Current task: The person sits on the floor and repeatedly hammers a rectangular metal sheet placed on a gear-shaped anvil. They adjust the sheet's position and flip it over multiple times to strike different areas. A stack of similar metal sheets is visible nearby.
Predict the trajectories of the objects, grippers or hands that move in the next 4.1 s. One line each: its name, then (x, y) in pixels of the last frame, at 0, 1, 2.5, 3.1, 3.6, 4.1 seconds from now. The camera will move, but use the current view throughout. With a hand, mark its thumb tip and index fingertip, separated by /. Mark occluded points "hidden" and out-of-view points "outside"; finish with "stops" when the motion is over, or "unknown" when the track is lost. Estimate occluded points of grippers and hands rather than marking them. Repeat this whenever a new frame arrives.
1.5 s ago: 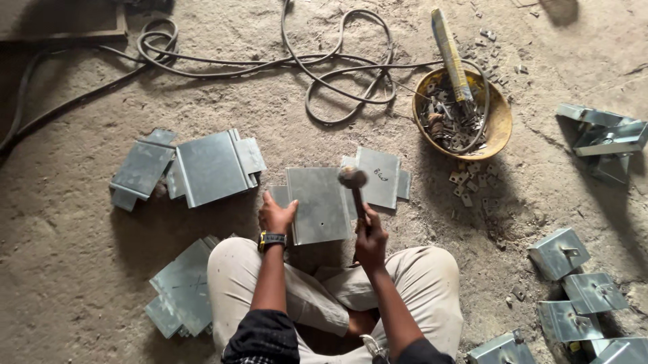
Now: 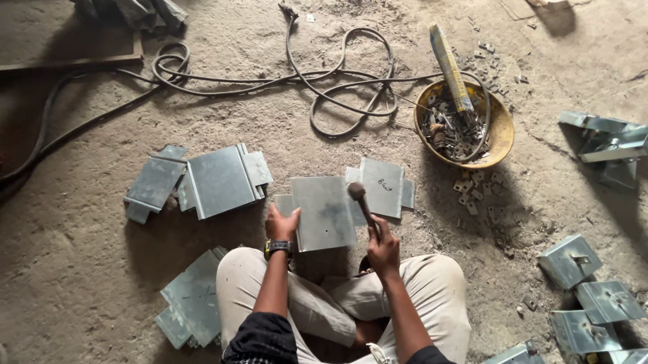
hammer with wooden handle: (363, 207) (395, 206) (502, 214) (497, 207) (392, 197) (366, 205)
gray tabbed metal sheet with small hole: (323, 212) (333, 224) (327, 230) (325, 229) stops
left hand: (298, 211)/(273, 206) (310, 215)/(279, 210) (296, 220)/(278, 216) stops
right hand: (371, 229)/(369, 220) (395, 228)/(399, 219) (430, 211)/(426, 202) (443, 227)/(428, 215) (388, 220)/(381, 231) (373, 224)/(370, 224)

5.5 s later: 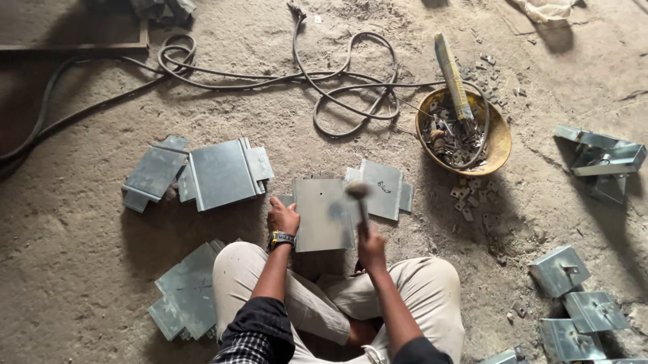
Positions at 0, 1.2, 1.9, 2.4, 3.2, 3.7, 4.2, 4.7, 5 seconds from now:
hammer with wooden handle: (361, 207) (493, 238) (458, 225) (474, 194) (467, 247) (433, 197) (375, 196) (382, 203) (413, 191)
gray tabbed metal sheet with small hole: (322, 214) (322, 203) (322, 200) (323, 196) (323, 196) (324, 192) (324, 189) stops
left hand: (295, 205)/(279, 204) (293, 194)/(276, 191) (294, 192)/(278, 191) (293, 188)/(278, 188) (294, 185)/(279, 185) (295, 181)/(280, 181) (294, 179)/(278, 178) (295, 177)/(280, 176) (297, 175)/(281, 174)
right hand: (363, 220)/(364, 228) (431, 225)/(426, 216) (409, 231)/(402, 226) (433, 225)/(422, 227) (407, 238)/(404, 232) (413, 229)/(399, 235) (377, 223)/(369, 235) (375, 224)/(371, 225) (403, 228)/(395, 236)

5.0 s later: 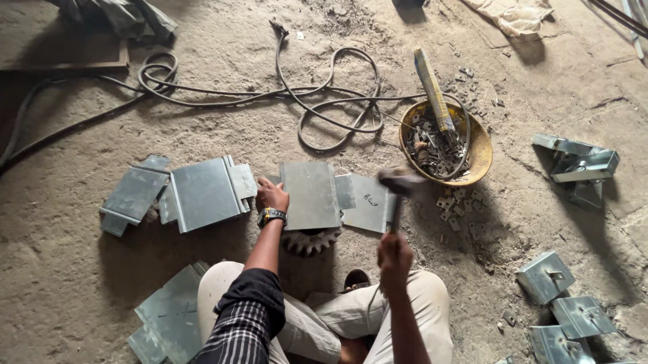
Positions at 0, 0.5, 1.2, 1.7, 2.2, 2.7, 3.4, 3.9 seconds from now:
hammer with wooden handle: (398, 200) (350, 212) (354, 214) (363, 221) (431, 242) (384, 209) (383, 211) (363, 215)
gray tabbed metal sheet with small hole: (311, 195) (310, 192) (308, 191) (309, 192) (305, 186) (301, 184) (303, 184) (305, 192)
right hand: (390, 237)/(382, 245) (352, 240)/(349, 244) (357, 239)/(350, 251) (358, 240)/(355, 247) (389, 257)/(385, 251) (377, 250)/(370, 257) (373, 245)/(367, 254) (363, 248)/(359, 259)

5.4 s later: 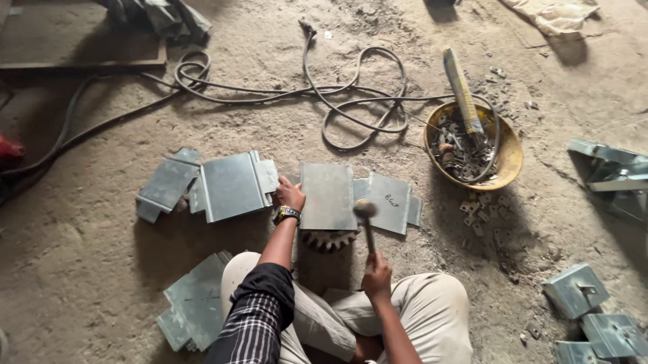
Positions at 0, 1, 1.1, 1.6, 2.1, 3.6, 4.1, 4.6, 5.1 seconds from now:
hammer with wooden handle: (368, 226) (369, 220) (379, 216) (383, 214) (375, 219) (376, 222) (372, 219) (364, 220) (359, 217)
gray tabbed metal sheet with small hole: (327, 196) (326, 197) (326, 199) (326, 199) (324, 202) (325, 208) stops
left hand: (299, 183)/(282, 180) (298, 185)/(283, 184) (298, 187)/(283, 185) (299, 188)/(284, 185) (299, 190)/(283, 187) (300, 195)/(284, 191) (299, 198)/(284, 194) (299, 199)/(283, 195) (298, 202)/(282, 200)
right hand: (373, 252)/(369, 257) (376, 247)/(369, 259) (383, 248)/(374, 258) (378, 252)/(376, 258) (378, 251)/(370, 260) (375, 245)/(366, 254) (372, 247)/(370, 239) (369, 246)/(368, 233) (364, 242)/(363, 238)

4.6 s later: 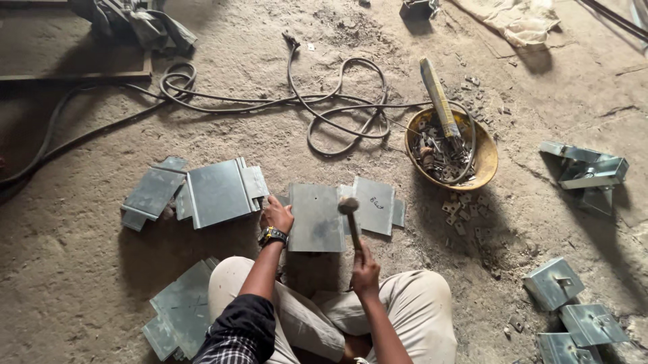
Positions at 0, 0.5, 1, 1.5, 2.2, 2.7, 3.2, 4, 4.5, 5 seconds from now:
hammer with wooden handle: (352, 223) (348, 221) (349, 224) (353, 220) (361, 218) (366, 209) (364, 212) (368, 214) (363, 217) (362, 208)
gray tabbed metal sheet with small hole: (316, 217) (314, 219) (315, 221) (317, 228) (315, 228) (319, 228) (318, 231) (316, 240) stops
left hand: (289, 206)/(273, 203) (288, 209)/(272, 207) (288, 211)/(273, 210) (288, 218)/(272, 216) (288, 213)/(274, 210) (291, 218)/(275, 215) (290, 221)/(275, 221) (287, 228)/(273, 224) stops

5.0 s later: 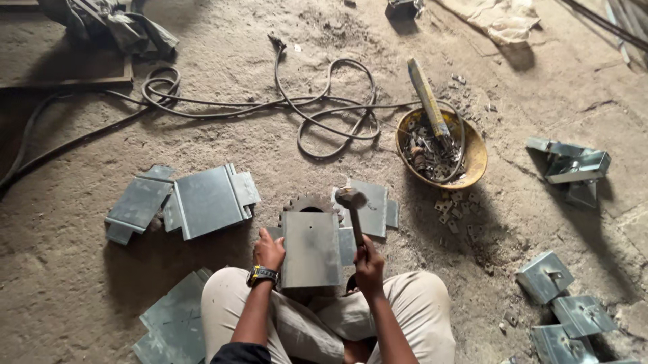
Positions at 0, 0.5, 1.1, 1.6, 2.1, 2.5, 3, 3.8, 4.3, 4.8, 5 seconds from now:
hammer with wooden handle: (354, 216) (344, 223) (346, 229) (339, 226) (344, 227) (357, 221) (348, 223) (341, 225) (343, 221) (345, 219) (363, 220)
gray tabbed metal sheet with small hole: (311, 249) (309, 246) (307, 241) (304, 232) (303, 231) (292, 234) (290, 231) (286, 221) stops
left hand: (281, 240)/(264, 235) (280, 234)/(264, 233) (278, 228)/(262, 226) (276, 221)/(261, 220) (276, 220)/(260, 218) (263, 222)/(248, 218) (260, 217)/(244, 213) (258, 212)/(246, 210) (259, 207)/(245, 204) stops
right hand: (358, 248)/(355, 237) (355, 249)/(354, 240) (354, 254)/(351, 244) (350, 262)/(349, 249) (351, 259)/(351, 246) (362, 255)/(358, 245) (355, 252)/(353, 240) (348, 251)/(348, 245) (350, 249)/(348, 246) (352, 248)/(349, 244) (359, 252)/(357, 247)

